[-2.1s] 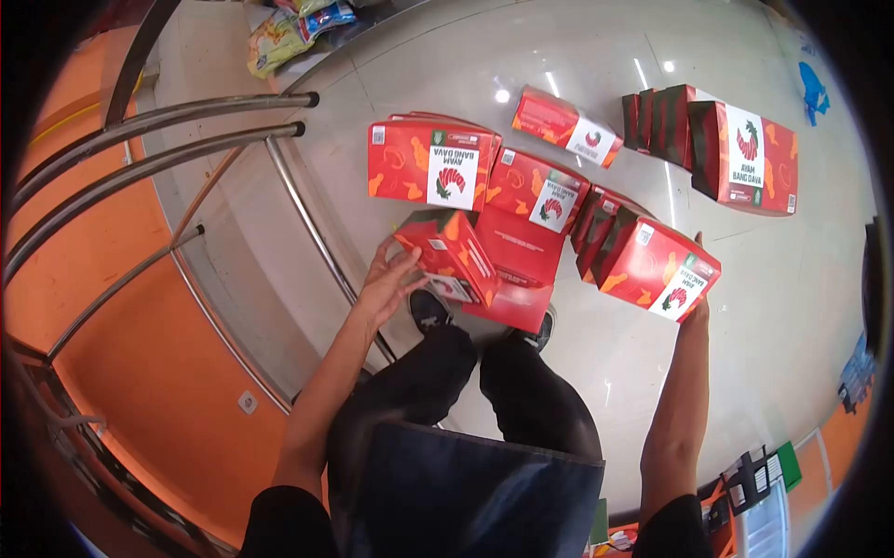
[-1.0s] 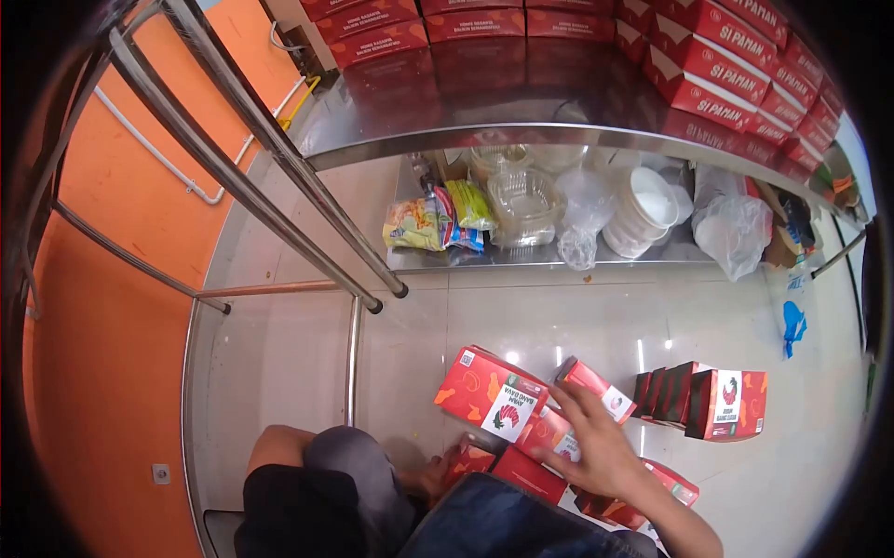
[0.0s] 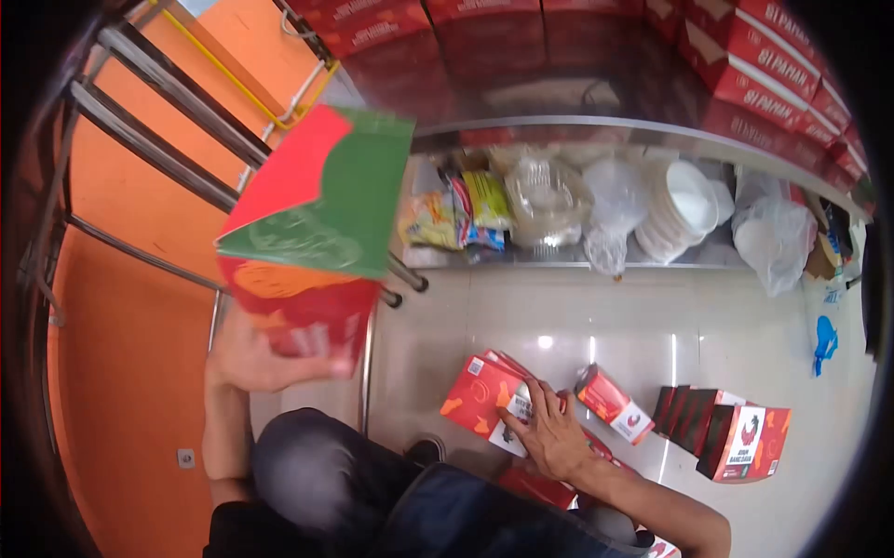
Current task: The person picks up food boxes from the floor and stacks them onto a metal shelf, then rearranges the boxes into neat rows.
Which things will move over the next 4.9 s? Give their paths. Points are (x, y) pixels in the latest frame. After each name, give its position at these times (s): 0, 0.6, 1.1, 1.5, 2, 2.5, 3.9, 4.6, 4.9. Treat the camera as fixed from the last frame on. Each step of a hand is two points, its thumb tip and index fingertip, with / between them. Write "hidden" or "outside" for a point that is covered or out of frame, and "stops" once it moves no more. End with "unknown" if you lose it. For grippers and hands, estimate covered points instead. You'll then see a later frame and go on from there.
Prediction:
red food box: (316, 237) outside outside outside stops
red food box: (496, 405) (611, 477) (638, 522) (610, 384) (684, 109) outside outside stops
red food box: (613, 405) (613, 405) (613, 405) (613, 405) (613, 405) (613, 405) (611, 386) (415, 63) outside
left hand: (337, 364)/(316, 245) outside outside outside (631, 76)/outside (491, 73)/(473, 60) (511, 71)/(483, 72) (427, 43)/(480, 36) (359, 20)/(376, 19)
right hand: (518, 462)/(501, 410) outside/(644, 524) outside outside/(781, 467) unknown

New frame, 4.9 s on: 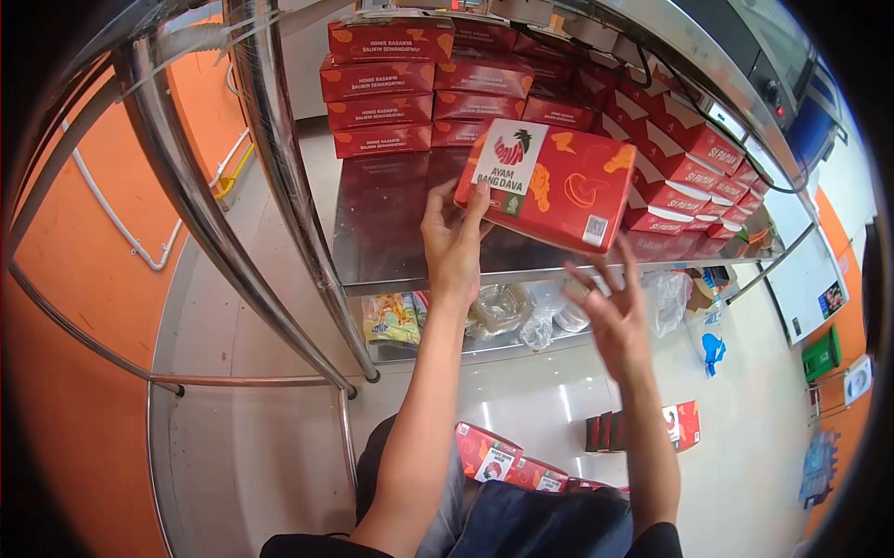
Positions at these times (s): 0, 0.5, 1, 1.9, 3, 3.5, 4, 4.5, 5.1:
red food box: (548, 181) (538, 117) (530, 62) (495, 52) stops
red food box: (486, 455) (486, 455) (486, 455) (486, 455) (489, 444) (624, 189) (578, 108) (563, 99) hidden
left hand: (484, 188)/(478, 180) (470, 185)/(462, 180) (481, 185)/(481, 184) (503, 185)/(496, 203) (554, 238)/(526, 221) (553, 231)/(521, 223) (559, 238)/(524, 223) (566, 251)/(525, 224) (560, 248)/(528, 227)
right hand: (589, 295)/(615, 235) (588, 142)/(575, 147) (569, 58)/(554, 64) (525, 92)/(528, 108) (498, 465)/(494, 415) (652, 194)/(640, 185) (599, 101)/(588, 103) (566, 80)/(560, 80) (556, 358)/(547, 358)

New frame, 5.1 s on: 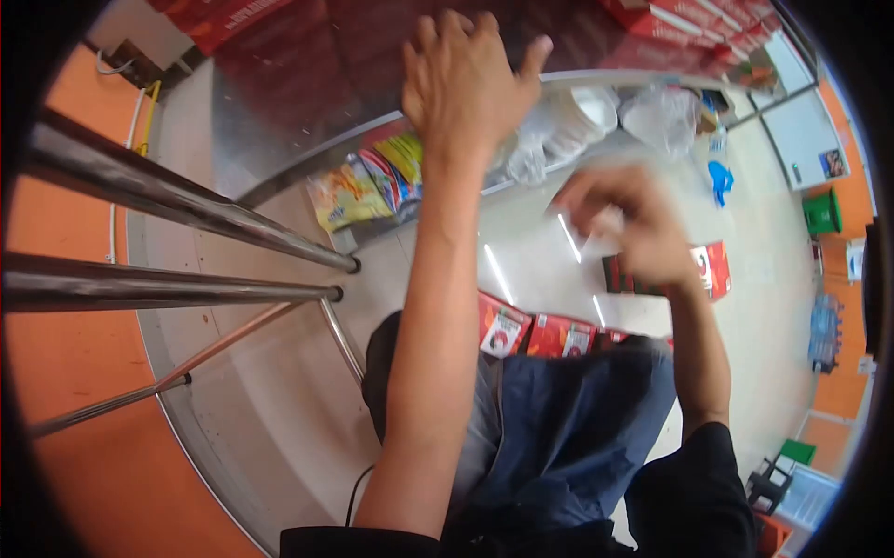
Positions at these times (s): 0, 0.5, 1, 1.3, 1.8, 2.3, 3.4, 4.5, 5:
red food box: (501, 328) (488, 331) (618, 317) outside outside hidden hidden hidden hidden
red food box: (562, 338) (562, 338) (562, 338) (562, 338) (562, 338) (562, 338) (562, 338) (564, 341) (515, 339)
left hand: (545, 48)/(486, 27) (545, 57)/(490, 36) (539, 40)/(485, 33) (541, 40)/(484, 36) (556, 52)/(484, 35) (562, 57)/(487, 37) (564, 59)/(486, 40) (571, 69)/(504, 47) (557, 49)/(489, 31)
right hand: (580, 216)/(563, 214) (475, 337)/(482, 294) (626, 324)/(583, 228) outside unknown

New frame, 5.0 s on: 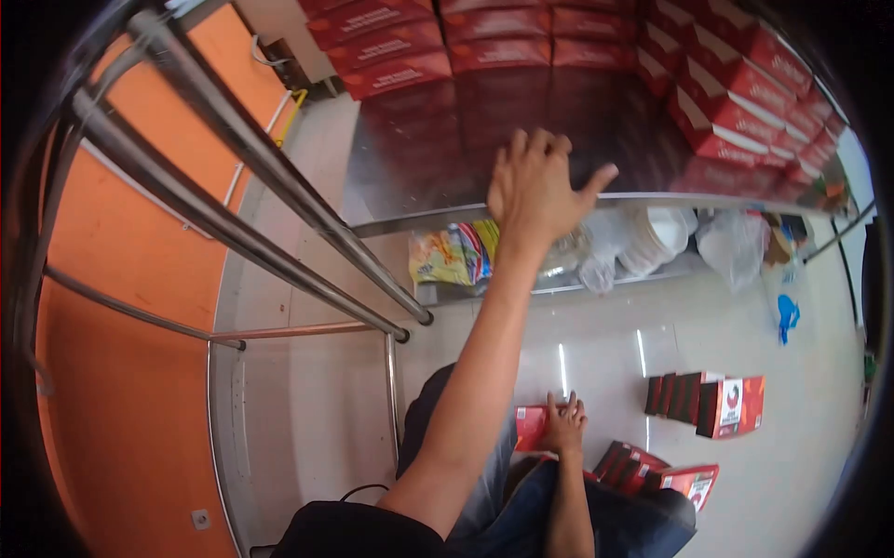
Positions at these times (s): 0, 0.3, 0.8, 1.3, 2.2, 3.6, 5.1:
red food box: (542, 428) (541, 402) (585, 153) (421, 90) (399, 92) stops
red food box: hidden hidden hidden hidden hidden (578, 483) (622, 221)
left hand: (609, 172)/(562, 150) (608, 169)/(562, 146) (573, 223)/(587, 132) (301, 161)/(331, 135) (339, 140)/(342, 140) (402, 121)/(422, 117) (494, 102)/(518, 127)
right hand: (538, 442)/(552, 394) (530, 432)/(570, 398) (622, 176)/(681, 151) (483, 68)/(477, 76) (437, 86)/(460, 90) (532, 477)/(540, 467) (708, 247)/(698, 218)

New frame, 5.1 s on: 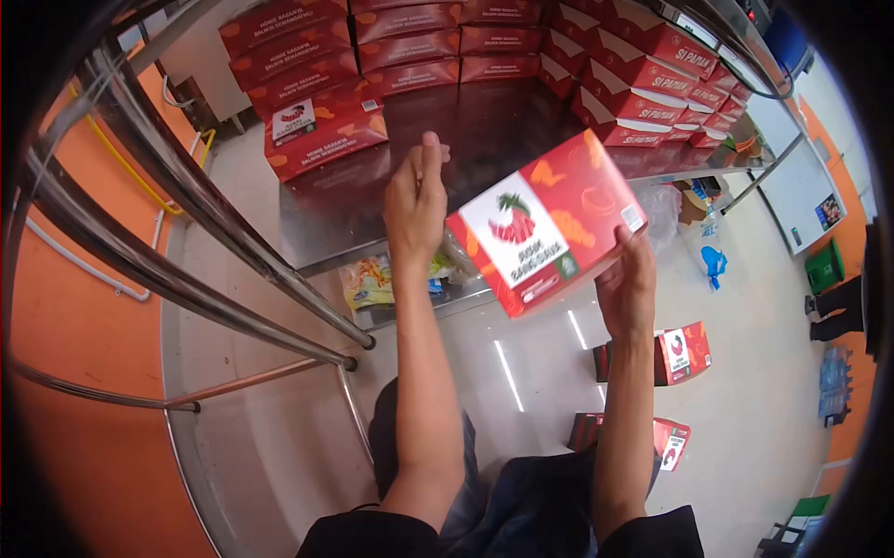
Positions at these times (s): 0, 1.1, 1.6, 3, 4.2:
red food box: (548, 223) (326, 90) (302, 115) stops
red food box: hidden (464, 365) (464, 365) (541, 187) (334, 48)
left hand: (425, 136)/(442, 153) (459, 220)/(428, 174) (440, 207)/(429, 179) (382, 150)/(368, 143) (379, 154)/(379, 182)
right hand: (624, 230)/(612, 206) (378, 65)/(399, 78) (479, 121)/(485, 119) (633, 208)/(560, 198) (376, 30)/(359, 40)

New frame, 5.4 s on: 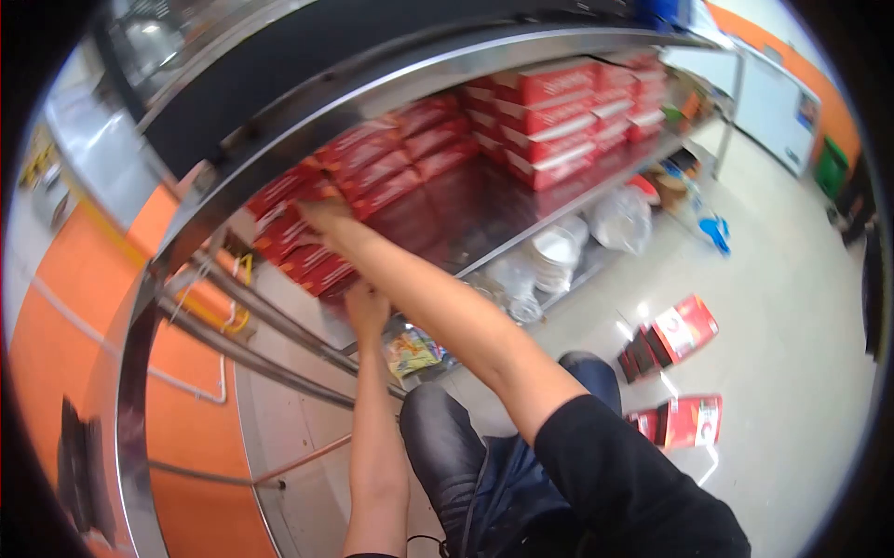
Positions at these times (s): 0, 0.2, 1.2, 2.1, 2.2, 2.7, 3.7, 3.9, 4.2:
red food box: (291, 226) (314, 226) (301, 220) stops
red food box: (683, 328) (683, 328) (693, 324) (398, 204) (397, 203) (392, 214) stops
red food box: hidden hidden hidden (656, 341) (656, 341) (675, 328) (617, 262) (441, 186) (383, 184)
right hand: (291, 203)/(299, 201) (315, 230)/(327, 231) (694, 329)/(686, 343) (394, 226)/(413, 214) (415, 216)/(436, 183) (663, 317)/(693, 319) (628, 283)/(617, 278) (457, 193)/(458, 194) (380, 177)/(403, 186)

